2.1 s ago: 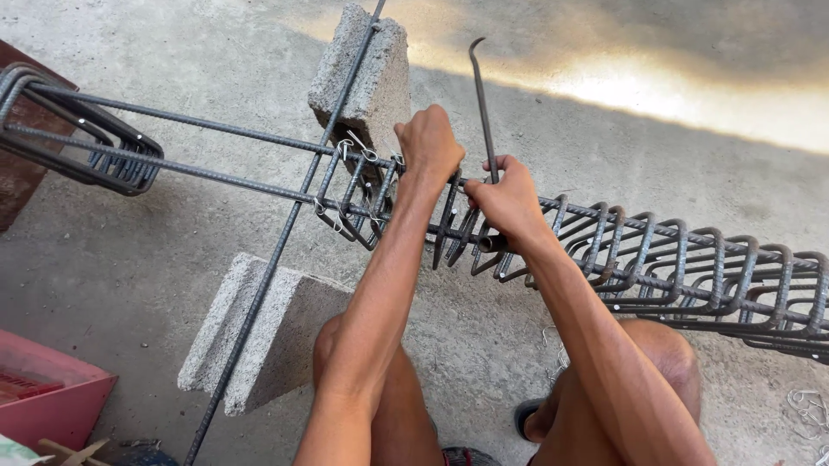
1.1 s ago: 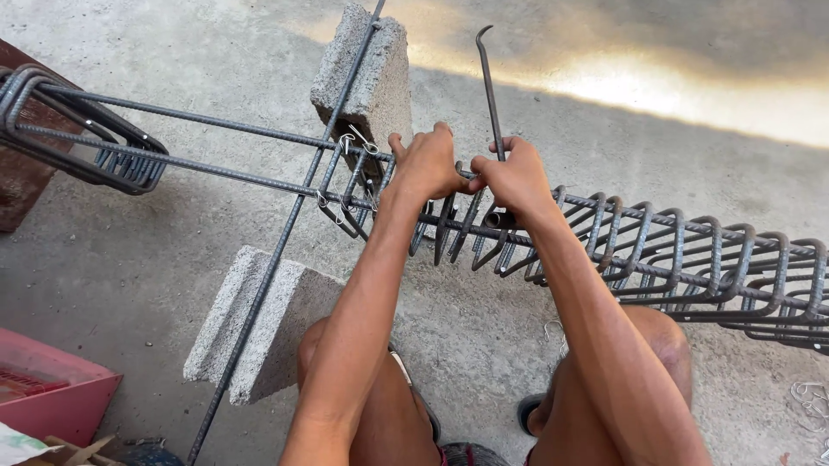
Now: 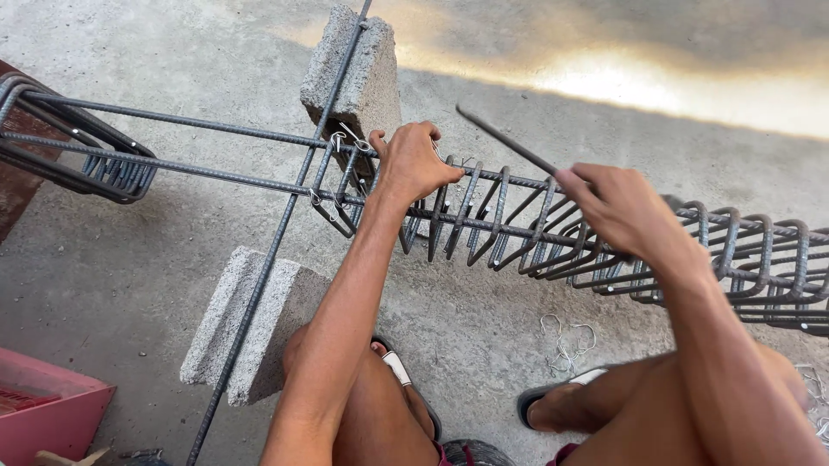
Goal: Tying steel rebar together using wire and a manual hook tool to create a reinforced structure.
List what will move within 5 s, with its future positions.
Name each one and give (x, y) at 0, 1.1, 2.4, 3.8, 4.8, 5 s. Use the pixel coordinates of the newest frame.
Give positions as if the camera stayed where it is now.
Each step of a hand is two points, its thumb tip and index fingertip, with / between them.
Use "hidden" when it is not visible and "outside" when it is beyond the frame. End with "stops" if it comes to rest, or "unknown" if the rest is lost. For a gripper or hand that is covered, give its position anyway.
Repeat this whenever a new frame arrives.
steel rebar tying hook: (557, 173) (575, 185) (544, 214) (477, 241) (557, 220) (557, 221)
left hand: (462, 170)/(440, 138) (463, 172)/(445, 135) (456, 143)/(441, 153) (463, 161)/(444, 146) (416, 281)/(411, 285) (392, 268)/(387, 266)
right hand: (561, 171)/(578, 212) (569, 189)/(585, 190) (561, 233)/(549, 257) (478, 260)/(481, 281) (569, 261)/(564, 281) (566, 260)/(560, 272)

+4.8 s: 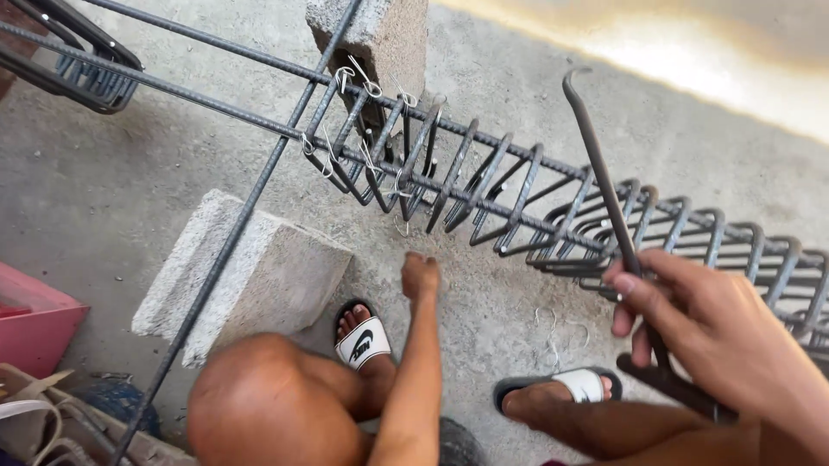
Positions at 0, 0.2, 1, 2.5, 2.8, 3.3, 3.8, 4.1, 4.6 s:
steel rebar tying hook: (620, 233) (615, 232) (574, 226) (495, 119) (496, 118) (496, 120) (492, 109) stops
short silver tie wire: hidden hidden (473, 263) (490, 168) (492, 173) (488, 168) (488, 157) (487, 157) (493, 152)
left hand: (430, 259)/(423, 262) (406, 240)/(402, 236) (478, 281)/(479, 289) (463, 120)/(458, 131) (465, 121)/(458, 130) (470, 127)/(463, 138) (476, 139)/(467, 155) (469, 137)/(464, 153) (473, 139)/(465, 148)
right hand: (626, 286)/(612, 307) (617, 281)/(606, 292) (583, 269)/(583, 295) (495, 148)/(498, 167) (493, 152)/(498, 172) (491, 151)/(491, 172) (493, 141)/(488, 170) (490, 139)/(487, 161) (489, 135)/(491, 142)

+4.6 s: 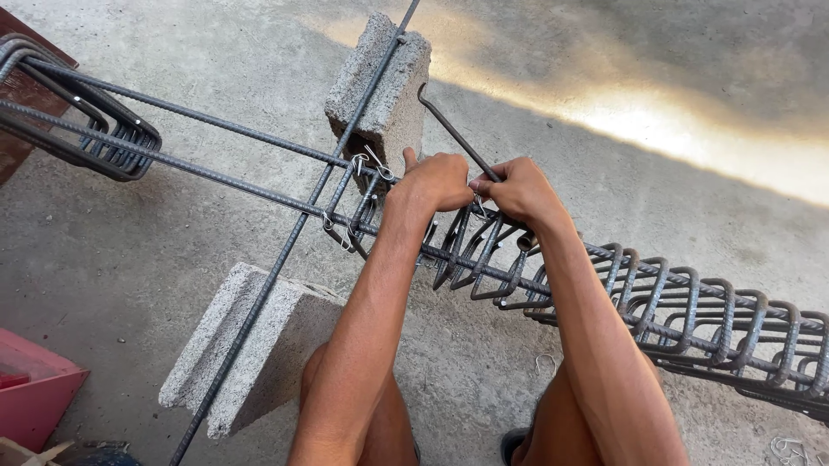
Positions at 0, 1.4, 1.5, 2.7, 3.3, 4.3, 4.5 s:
steel rebar tying hook: (479, 160) (502, 155) (505, 156) (505, 315) (509, 306) (528, 310) (525, 305)
short silver tie wire: (479, 202) (495, 199) (497, 200) hidden hidden hidden hidden
left hand: (461, 191)/(454, 198) (492, 196)/(469, 176) (495, 197)/(470, 176) (489, 195)/(470, 191) (490, 196)/(473, 189) (492, 197)/(473, 194) (502, 202)/(488, 194)
right hand: (476, 188)/(478, 194) (494, 191)/(494, 185) (495, 191)/(495, 184) (516, 333)/(501, 353) (512, 317)/(497, 336) (543, 347)/(555, 357) (555, 367)/(562, 343)

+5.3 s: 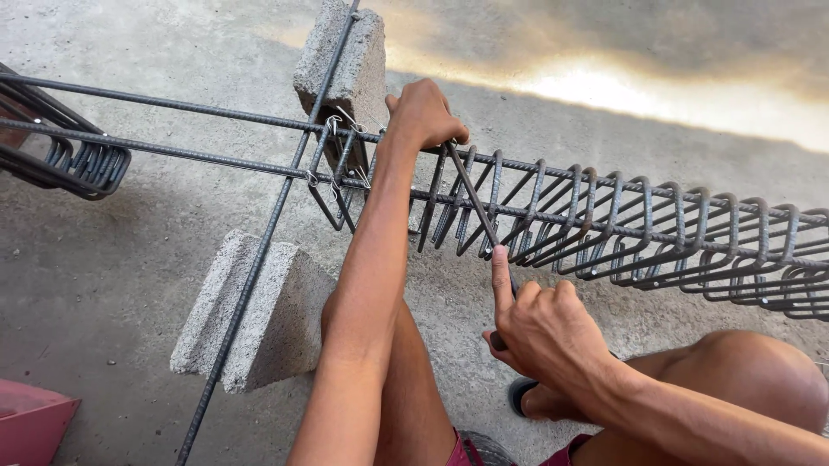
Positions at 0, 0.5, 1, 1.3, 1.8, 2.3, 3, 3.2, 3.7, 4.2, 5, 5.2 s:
steel rebar tying hook: (490, 233) (511, 231) (512, 221) (518, 217) (540, 204) (543, 201) (499, 220) (496, 224) (506, 225) (494, 227) (467, 171) (475, 170)
short silver tie wire: hidden hidden (459, 135) (457, 136) (457, 136) (458, 137) (450, 139) (447, 140) (443, 143) (439, 150) (444, 132) (444, 132)
left hand: (463, 135)/(449, 131) (458, 131)/(434, 138) (451, 127)/(440, 137) (441, 128)/(437, 136) (434, 121)/(442, 131) (442, 111)/(448, 122) (455, 120)/(445, 130) (449, 120)/(438, 134) (431, 123)/(427, 132) (409, 137)/(421, 143) (432, 163)/(429, 169) (429, 167)/(427, 171)
right hand: (484, 327)/(503, 249) (506, 324)/(533, 236) (508, 309)/(532, 227) (535, 282)/(537, 226) (624, 205)/(546, 209) (626, 206)/(551, 210) (519, 294)/(518, 236) (535, 289)/(515, 245) (570, 264)/(522, 239) (523, 297)/(506, 253) (476, 210)/(476, 182) (482, 211)/(483, 185)

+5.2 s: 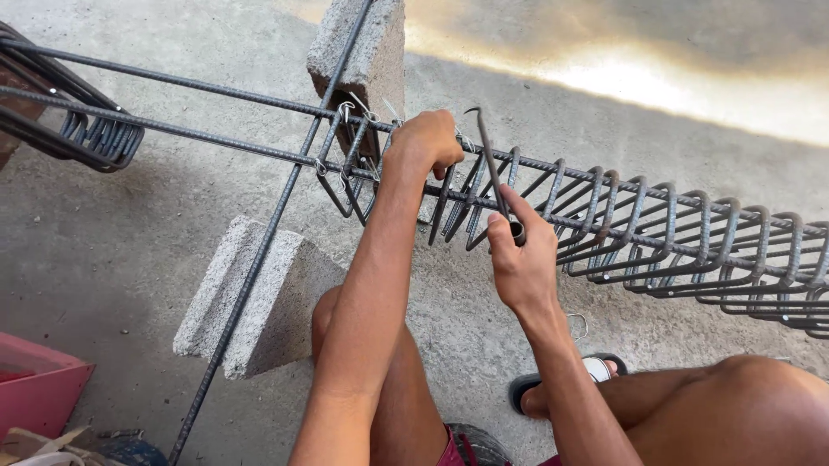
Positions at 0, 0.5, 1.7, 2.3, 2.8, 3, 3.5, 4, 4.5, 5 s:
steel rebar tying hook: (494, 173) (500, 172) (531, 185) (466, 180) (467, 188) (470, 191) (479, 192) (475, 197) (464, 190) (486, 193)
left hand: (446, 164)/(443, 168) (443, 155)/(438, 174) (441, 171)/(429, 190) (437, 177)/(436, 185) (446, 176)/(442, 187) (451, 170)/(441, 191) (449, 163)/(441, 186) (451, 154)/(441, 176) (441, 167)/(443, 171) (434, 139)/(432, 153)
right hand: (499, 218)/(502, 189) (512, 216)/(508, 187) (526, 292)/(526, 207) (424, 278)/(429, 236) (428, 269)/(435, 241) (454, 255)/(452, 234) (472, 245)/(461, 229) (461, 260)/(456, 242) (455, 251)/(445, 237) (471, 262)/(464, 243)

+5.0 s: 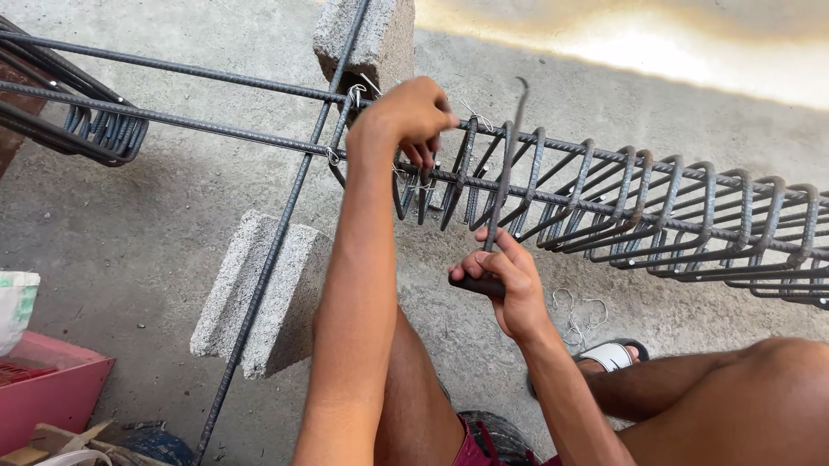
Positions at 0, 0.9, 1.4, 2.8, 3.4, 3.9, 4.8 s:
steel rebar tying hook: (503, 184) (504, 201) (486, 169) (444, 175) (515, 184) (501, 207) (566, 196)
left hand: (446, 128)/(444, 143) (432, 146)/(417, 153) (440, 153)/(433, 145) (422, 144)/(426, 143) (384, 50)/(387, 77) (471, 123)/(457, 124) (479, 142)/(467, 138)
right hand: (488, 257)/(479, 236) (480, 276)/(475, 255) (475, 249)/(463, 227) (441, 246)/(426, 228) (496, 263)/(487, 239) (481, 282)/(476, 258) (530, 276)/(529, 250)

